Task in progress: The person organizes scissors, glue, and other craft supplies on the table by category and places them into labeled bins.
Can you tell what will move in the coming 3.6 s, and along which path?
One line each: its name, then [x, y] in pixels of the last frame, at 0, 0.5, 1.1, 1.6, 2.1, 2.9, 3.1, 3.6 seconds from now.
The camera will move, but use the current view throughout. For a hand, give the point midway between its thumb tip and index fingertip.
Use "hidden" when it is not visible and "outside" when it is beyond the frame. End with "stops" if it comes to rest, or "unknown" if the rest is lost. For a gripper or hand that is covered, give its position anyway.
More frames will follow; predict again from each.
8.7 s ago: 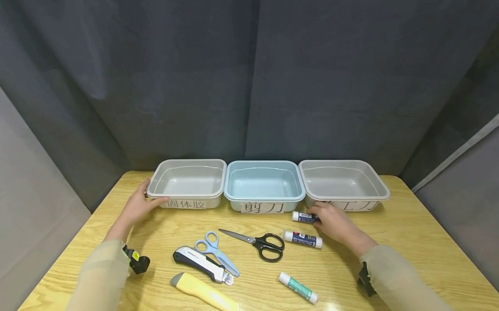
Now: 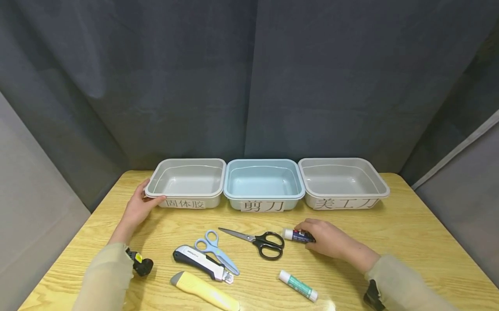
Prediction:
large dark blue glue stick: [300, 236] [300, 234] [281, 224] [266, 214] [248, 209] [224, 196] [219, 192] [210, 187]
right hand: [305, 235] [305, 232] [289, 221] [272, 212] [256, 207] [235, 195] [230, 191] [222, 186]

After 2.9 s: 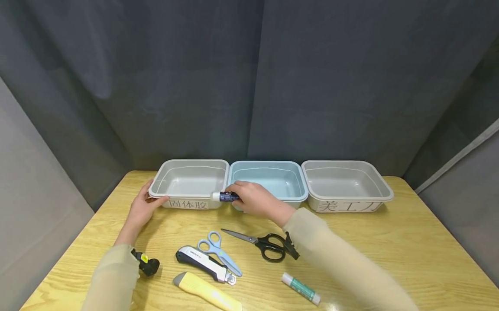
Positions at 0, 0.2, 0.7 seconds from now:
large dark blue glue stick: [227, 197] [223, 193] [213, 188]
right hand: [238, 196] [233, 192] [225, 187]

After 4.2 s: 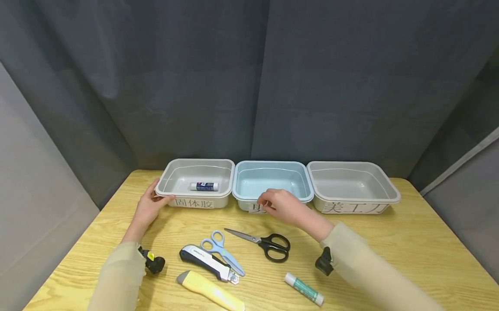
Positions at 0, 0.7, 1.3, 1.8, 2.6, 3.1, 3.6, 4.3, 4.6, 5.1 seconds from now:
green glue stick: [304, 289] [304, 289] [304, 289] [303, 290] [305, 286] [295, 273] [281, 255] [257, 228] [247, 213] [231, 199]
right hand: [267, 204] [295, 234] [304, 264] [303, 281] [307, 285] [298, 269] [289, 252] [265, 228] [255, 213] [241, 198]

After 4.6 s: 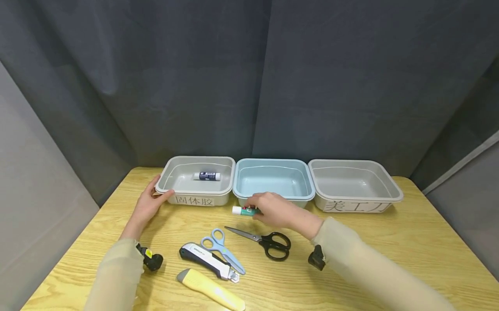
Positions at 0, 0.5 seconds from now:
green glue stick: [247, 212] [231, 197]
right hand: [256, 212] [242, 196]

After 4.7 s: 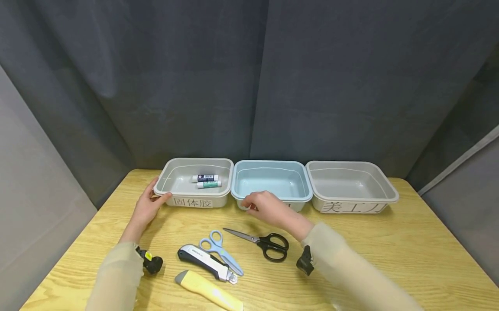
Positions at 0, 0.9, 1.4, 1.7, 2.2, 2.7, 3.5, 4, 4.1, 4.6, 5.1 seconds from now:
black-handled scissors: [260, 242] [260, 242] [260, 242] [260, 242] [260, 241] [266, 232] [273, 206] [275, 195] [276, 192] [276, 186] [272, 183]
right hand: [251, 207] [271, 236] [274, 241] [274, 242] [275, 240] [283, 231] [291, 205] [294, 193] [294, 192] [294, 186] [289, 183]

